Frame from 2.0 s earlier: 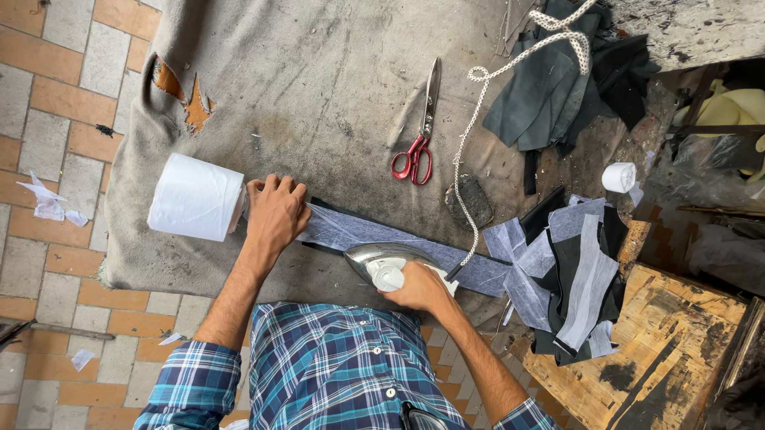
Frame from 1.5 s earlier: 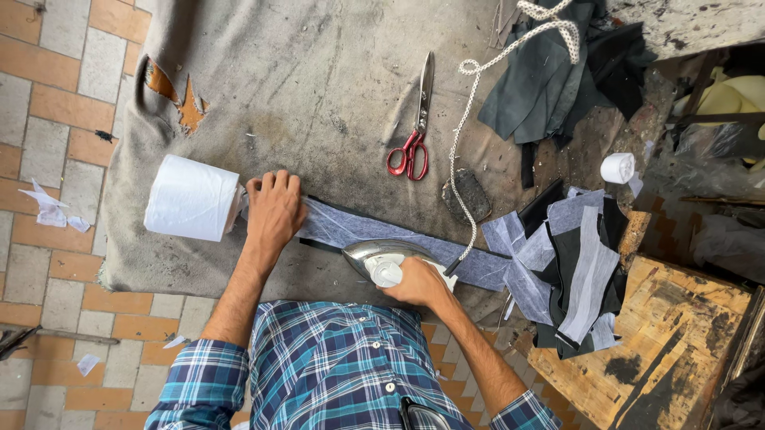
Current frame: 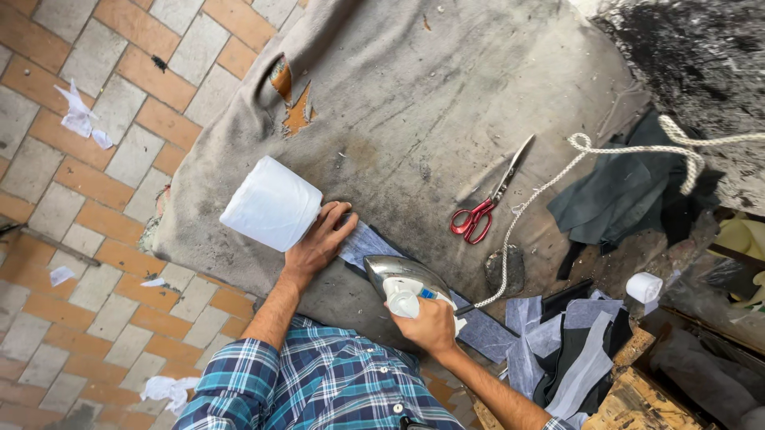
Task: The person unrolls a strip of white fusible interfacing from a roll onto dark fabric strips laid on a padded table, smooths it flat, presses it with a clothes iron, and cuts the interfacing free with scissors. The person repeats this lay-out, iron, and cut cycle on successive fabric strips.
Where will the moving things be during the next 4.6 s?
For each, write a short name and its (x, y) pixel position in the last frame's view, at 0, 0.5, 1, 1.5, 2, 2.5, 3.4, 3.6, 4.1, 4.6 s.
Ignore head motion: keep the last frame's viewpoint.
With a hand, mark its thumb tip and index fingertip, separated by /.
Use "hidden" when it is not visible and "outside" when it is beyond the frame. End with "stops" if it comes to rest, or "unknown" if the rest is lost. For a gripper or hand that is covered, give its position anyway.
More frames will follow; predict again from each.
white clothes iron: (409, 290) (406, 279) (388, 271) (368, 273) (363, 281) (361, 274) (397, 280) (407, 275) (400, 280) (399, 278)
left hand: (336, 238)/(354, 217) (331, 220)/(349, 199) (338, 208)/(353, 187) (330, 230)/(350, 207) (328, 239)/(344, 227) (325, 236)/(340, 224) (323, 191)/(335, 176) (334, 212)/(355, 193) (321, 235)/(337, 203) (324, 230)/(339, 199)
right hand: (387, 306)/(400, 304) (399, 299)/(409, 288) (371, 263)/(395, 272) (360, 259)/(366, 288) (356, 285)/(356, 295) (352, 282)/(352, 291) (369, 290)/(384, 286) (390, 290)/(395, 277) (387, 301)/(390, 295) (388, 296)/(392, 288)

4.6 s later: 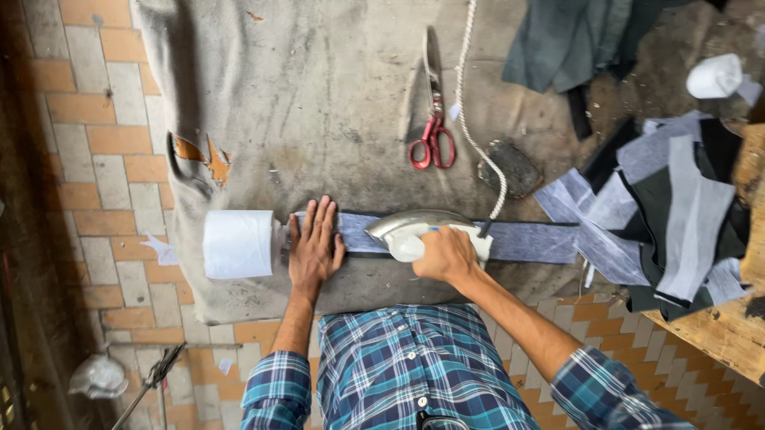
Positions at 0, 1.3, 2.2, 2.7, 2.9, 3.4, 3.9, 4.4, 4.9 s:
white clothes iron: (423, 236) (419, 222) (525, 167) (540, 189) stops
red-handled scissors: (436, 113) (436, 113) (436, 113) (436, 113) (435, 116) (416, 169) (354, 325) (350, 294) (355, 287)
left hand: (336, 235)/(330, 203) (330, 241)/(328, 211) (321, 237)/(324, 205) (323, 246)/(324, 212) (325, 241)/(326, 212) (328, 247)/(340, 221) (340, 239)/(346, 222) (345, 241)/(348, 227) (344, 243)/(350, 227)
right hand: (424, 258)/(426, 249) (421, 231)/(427, 225) (527, 159)/(532, 151) (441, 162)/(442, 151) (410, 141)/(422, 121) (397, 170)/(404, 175) (363, 335)/(358, 336) (366, 304)/(357, 296) (354, 292)/(362, 296)

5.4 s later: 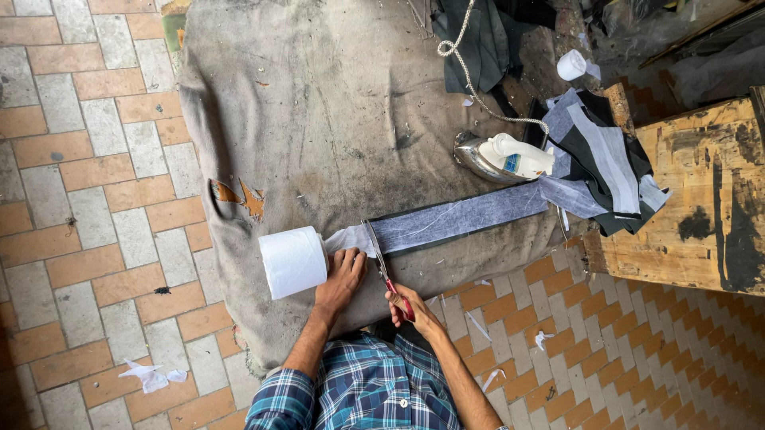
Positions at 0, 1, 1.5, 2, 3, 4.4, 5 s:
red-handled scissors: (387, 281) (402, 232) (479, 246) (467, 291) (450, 269) (403, 163) (394, 154)
dark fabric strip with white interfacing: (416, 228) (416, 228) (398, 236) (373, 252) (373, 253) (375, 216) (301, 237)
dark fabric strip with white interfacing: (506, 204) (506, 204) (506, 204) (506, 204) (506, 204) (506, 204) (502, 230)
left hand: (365, 265)/(362, 253) (361, 273)/(351, 273) (357, 254)/(330, 230) (420, 262)/(419, 241) (422, 256)/(419, 247) (323, 222)/(326, 221) (241, 263)/(252, 246)
right hand: (387, 291)/(387, 301) (396, 253)/(412, 250) (471, 270)/(486, 270) (467, 303)/(466, 316) (444, 285)/(437, 290) (398, 190)/(400, 178) (437, 249)/(440, 240)

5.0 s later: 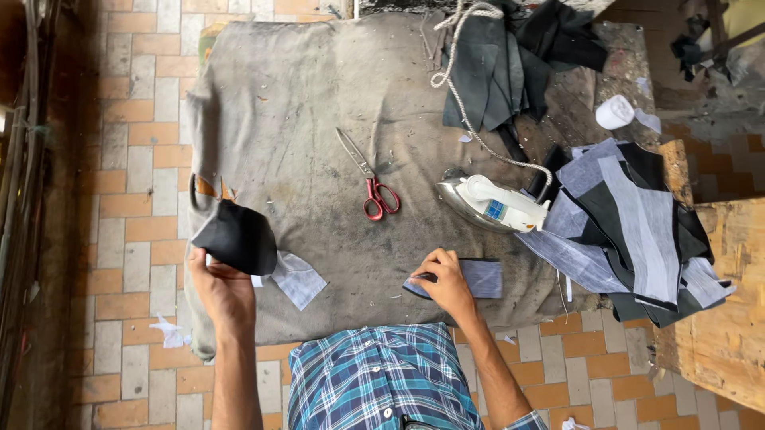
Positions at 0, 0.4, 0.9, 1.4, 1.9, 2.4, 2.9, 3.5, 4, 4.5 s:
dark fabric strip with white interfacing: (237, 236) (310, 241) (369, 263) (413, 300) (472, 295) (618, 278) (640, 249) stops
dark fabric strip with white interfacing: (466, 278) (372, 287) (373, 269) (420, 295) (480, 289) (620, 275) (629, 236) stops
dark grey fabric strip: hidden hidden hidden hidden hidden hidden hidden (489, 86) (382, 270) (371, 299)
left hand: (194, 249)/(209, 236) (245, 213)/(256, 209) (340, 251)/(347, 251) (379, 298)/(373, 288) (416, 265)/(413, 245) (352, 285)/(345, 261) (356, 316)/(347, 278) (361, 287)/(348, 270) (345, 262)/(354, 251) (330, 302)/(313, 289)
right hand: (410, 283)/(415, 274) (385, 324)/(385, 304) (366, 263)/(378, 252) (456, 297)/(457, 278) (532, 297)/(528, 287) (680, 283)/(679, 269) (573, 176)/(585, 167) (500, 103)/(515, 93) (398, 285)/(393, 271) (500, 118)/(514, 122)

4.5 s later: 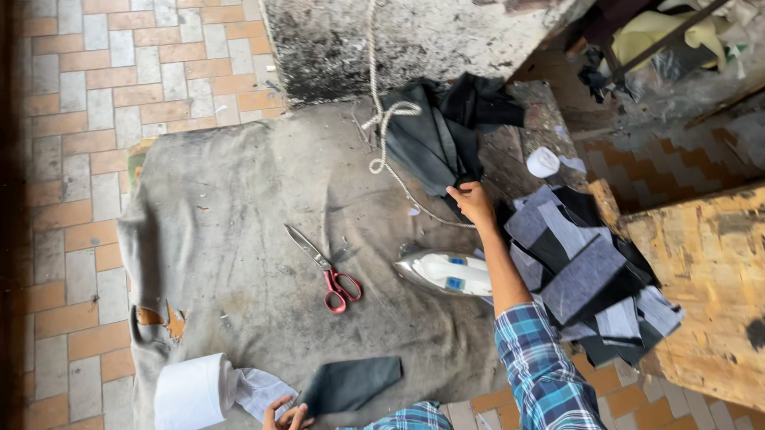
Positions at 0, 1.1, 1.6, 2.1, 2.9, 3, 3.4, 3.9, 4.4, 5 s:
large white interfacing roll: (192, 393) (192, 393) (192, 393) (192, 393) (192, 393) (192, 393) (192, 393) (192, 393) (192, 386) (180, 376)
dark grey fabric strip: (351, 383) (366, 382) (356, 373) (370, 378) (429, 344) (421, 339) (410, 333) (406, 340) stops
dark grey fabric strip: (440, 161) (321, 408) (319, 365) (305, 367) (309, 366) (308, 366) (311, 360) (308, 368) stops
left hand: (308, 396)/(288, 385) (298, 414)/(293, 401) (306, 386)/(270, 356) (293, 388)/(293, 355) (347, 380)/(353, 352) (355, 371)/(361, 345) (347, 368)/(357, 344) (333, 378)/(328, 362) (242, 383)/(182, 366) (229, 381)/(173, 365)
right hand: (444, 181)/(458, 182) (359, 357)/(353, 327) (384, 362)/(388, 337) (398, 354)/(406, 325) (404, 354)/(404, 334) (391, 359)/(387, 336) (378, 356)/(374, 330) (352, 378)/(346, 364) (301, 402)/(289, 398) (411, 376)/(414, 372)

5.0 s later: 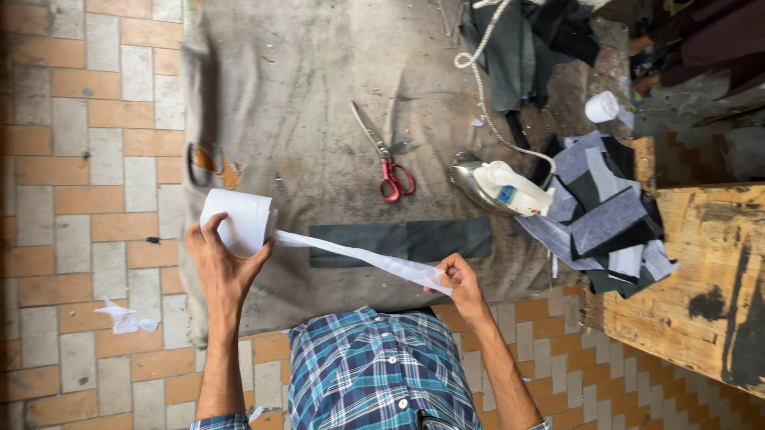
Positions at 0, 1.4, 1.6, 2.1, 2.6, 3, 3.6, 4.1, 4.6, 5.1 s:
left hand: (271, 244)/(221, 215) (383, 278)/(395, 253) (399, 277)/(397, 257) (380, 270)/(390, 235) (391, 263)/(389, 256) (396, 259)/(388, 254) (381, 254)/(381, 236) (379, 237)/(365, 230) stops
right hand: (435, 275)/(437, 273) (451, 260)/(450, 250) (455, 263)/(447, 245) (451, 250)/(455, 241) (453, 263)/(446, 243) (464, 261)/(466, 259) (443, 253)/(447, 238) (449, 246)/(464, 229) (452, 245)/(464, 235) (454, 246)/(461, 242)

